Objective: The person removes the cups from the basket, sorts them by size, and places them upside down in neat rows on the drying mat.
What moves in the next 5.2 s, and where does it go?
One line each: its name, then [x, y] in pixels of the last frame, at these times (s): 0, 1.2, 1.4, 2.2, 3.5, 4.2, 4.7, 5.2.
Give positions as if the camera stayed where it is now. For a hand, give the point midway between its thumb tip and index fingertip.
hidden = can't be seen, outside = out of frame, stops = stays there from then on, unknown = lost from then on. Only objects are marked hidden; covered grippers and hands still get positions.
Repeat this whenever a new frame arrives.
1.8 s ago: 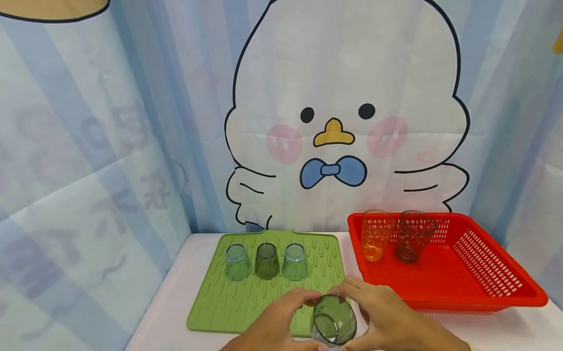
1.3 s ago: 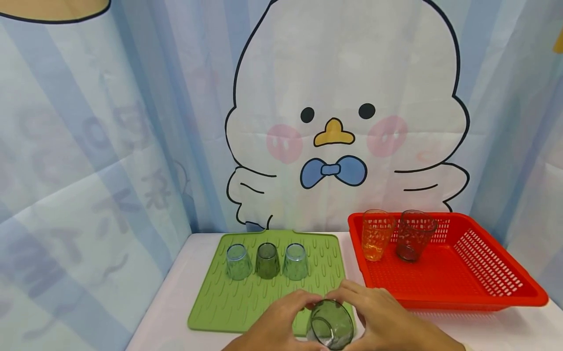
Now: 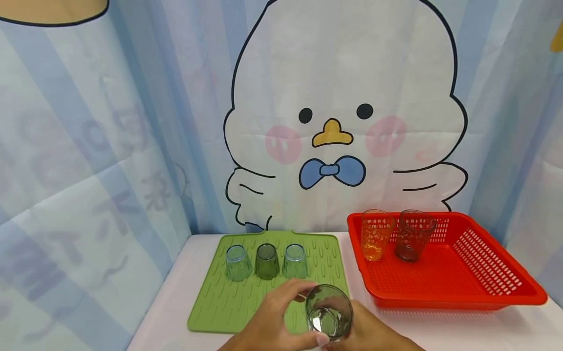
small dark green glass: [329, 313] [321, 309] [323, 307] [318, 316] [319, 295] [318, 277] [318, 273] [323, 266]
left hand: [324, 307] [313, 299] [311, 301] [308, 317] [237, 301] [229, 305] stops
right hand: [314, 317] [330, 309] [333, 307] [327, 307] [324, 284] [319, 267] [318, 263] [323, 257]

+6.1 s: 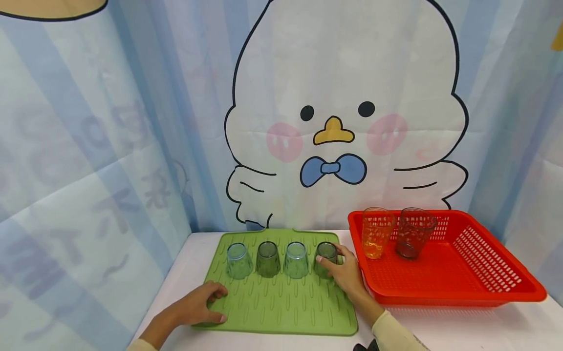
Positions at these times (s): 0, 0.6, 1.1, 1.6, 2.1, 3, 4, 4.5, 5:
right hand: [325, 249] [329, 250] [334, 263] [324, 301] [375, 267] [418, 211] [418, 223] [417, 224] [425, 222]

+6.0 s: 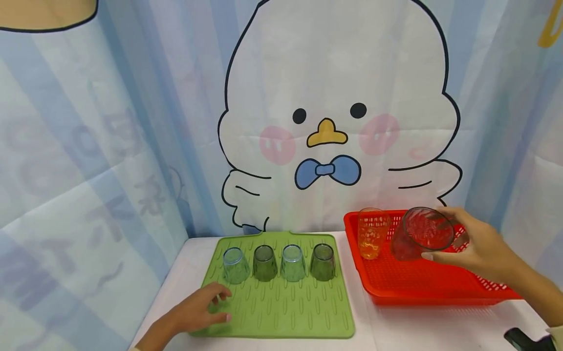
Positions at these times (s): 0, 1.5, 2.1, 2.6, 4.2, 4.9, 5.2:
tall smoky gray glass: [421, 234] [369, 308] [343, 326] [337, 328] [334, 312] [329, 312] [327, 314]
left hand: [234, 302] [310, 309] [328, 324] [331, 319] [330, 306] [326, 305] [323, 304]
right hand: [427, 233] [367, 304] [347, 320] [340, 320] [324, 320] stops

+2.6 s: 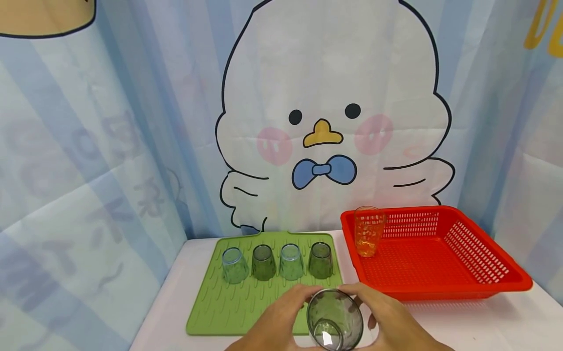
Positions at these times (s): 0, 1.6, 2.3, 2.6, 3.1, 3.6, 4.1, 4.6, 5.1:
tall smoky gray glass: [334, 321] [331, 306] [327, 306] [325, 308] [320, 307] [325, 301] [331, 301] [328, 307] [327, 316]
left hand: [329, 314] [328, 300] [324, 299] [321, 299] [316, 297] [307, 293] [304, 296] [303, 309] [308, 320]
right hand: [338, 315] [322, 316] [321, 318] [324, 318] [337, 315] [348, 302] [355, 299] [357, 300] [351, 303]

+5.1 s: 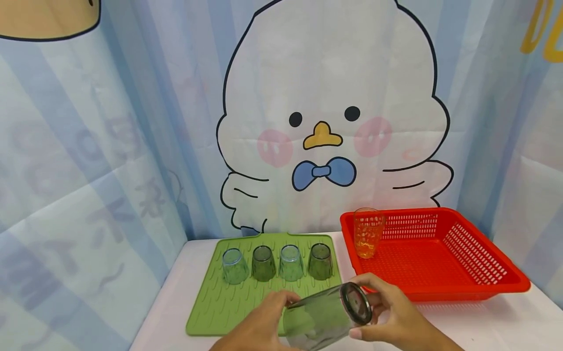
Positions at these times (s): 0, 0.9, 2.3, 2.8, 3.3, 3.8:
tall smoky gray glass: [326, 316] [324, 319] [311, 301] [285, 290] [257, 289] [239, 288]
left hand: [307, 320] [278, 313] [215, 312] stops
right hand: [350, 303] [342, 303] [318, 284] [289, 272] [258, 269] [240, 271]

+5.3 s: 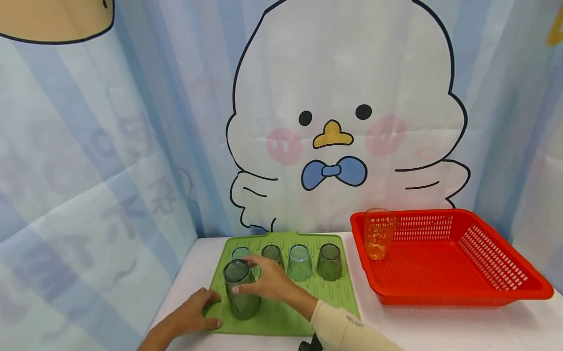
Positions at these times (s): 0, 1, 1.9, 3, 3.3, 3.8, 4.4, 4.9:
tall orange glass: [379, 234] [379, 234] [379, 234] [379, 234] [380, 234] [383, 231] [390, 229] [394, 236]
left hand: [224, 310] [225, 311] [225, 310] [225, 310] [225, 310] [224, 308] [222, 291] [224, 278]
right hand: [240, 271] [277, 261] [363, 221] [383, 222] [382, 223] [383, 221] [393, 221] [394, 226]

